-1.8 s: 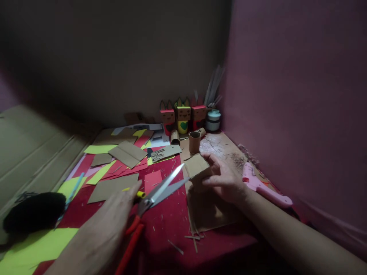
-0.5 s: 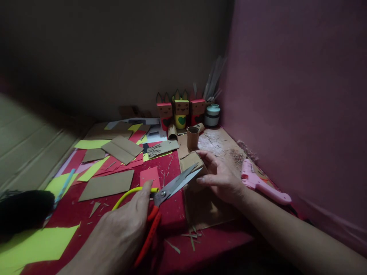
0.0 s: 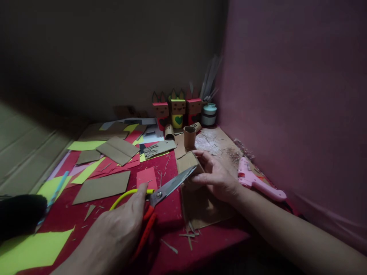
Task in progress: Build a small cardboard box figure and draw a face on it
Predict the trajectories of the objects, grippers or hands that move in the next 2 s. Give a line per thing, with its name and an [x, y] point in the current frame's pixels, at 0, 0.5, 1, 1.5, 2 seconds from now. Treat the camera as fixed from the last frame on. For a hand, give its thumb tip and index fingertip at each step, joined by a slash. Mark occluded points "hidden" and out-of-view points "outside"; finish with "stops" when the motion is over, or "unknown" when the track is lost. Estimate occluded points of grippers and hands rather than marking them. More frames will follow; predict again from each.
left hand: [135, 214]/[144, 189] [127, 212]/[144, 188] [134, 220]/[145, 188] [127, 223]/[143, 197] unknown

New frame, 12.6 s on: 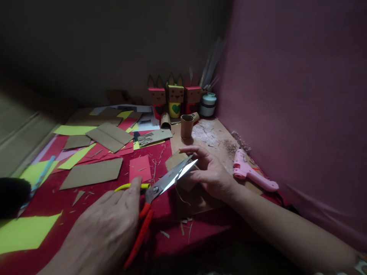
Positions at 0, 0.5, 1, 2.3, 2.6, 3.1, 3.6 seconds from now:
scissors with red and yellow handles: [154, 191] [155, 195] [126, 169] [155, 135] [154, 135] [157, 141] [156, 159]
small cardboard box: [182, 170] [182, 169] [187, 165] [183, 156] [184, 158] [192, 157] [199, 149]
left hand: [126, 209]/[138, 184] [124, 217]/[144, 190] [117, 184]/[131, 169] [175, 159]/[166, 144] [176, 161]/[168, 145] [173, 155]/[167, 157] [148, 178]/[160, 152]
right hand: [183, 180]/[183, 151] [184, 179]/[185, 149] [193, 169]/[186, 145] [186, 170]/[190, 139] [185, 172]/[192, 135] [187, 172]/[193, 138] [200, 159]/[202, 135]

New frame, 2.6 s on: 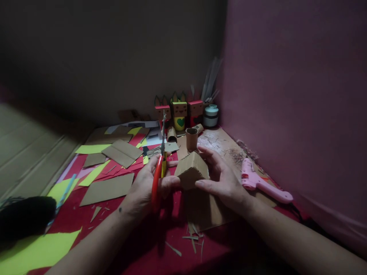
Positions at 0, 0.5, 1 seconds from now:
scissors with red and yellow handles: [163, 151] [166, 156] [166, 173]
small cardboard box: [192, 171] [199, 170] [206, 162]
left hand: [184, 175]/[177, 159] [181, 169]/[176, 171] [159, 192]/[169, 166]
right hand: [194, 185]/[198, 148] [196, 185]/[199, 151] [207, 172]/[207, 148]

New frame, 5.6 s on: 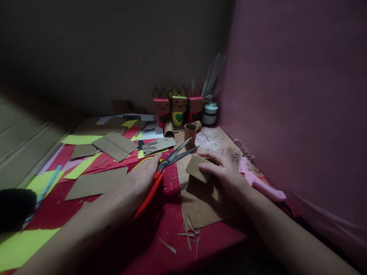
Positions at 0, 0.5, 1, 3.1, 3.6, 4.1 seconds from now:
scissors with red and yellow handles: hidden [169, 168] [172, 171] [159, 163] [171, 171] [175, 175]
small cardboard box: [199, 168] [201, 164] [201, 164] [202, 161] [205, 153] [199, 159]
right hand: [198, 164]/[196, 156] [209, 147]/[204, 144] [196, 155]/[198, 164] [200, 167]/[199, 148] [202, 161]/[207, 145] [194, 169]/[196, 146]

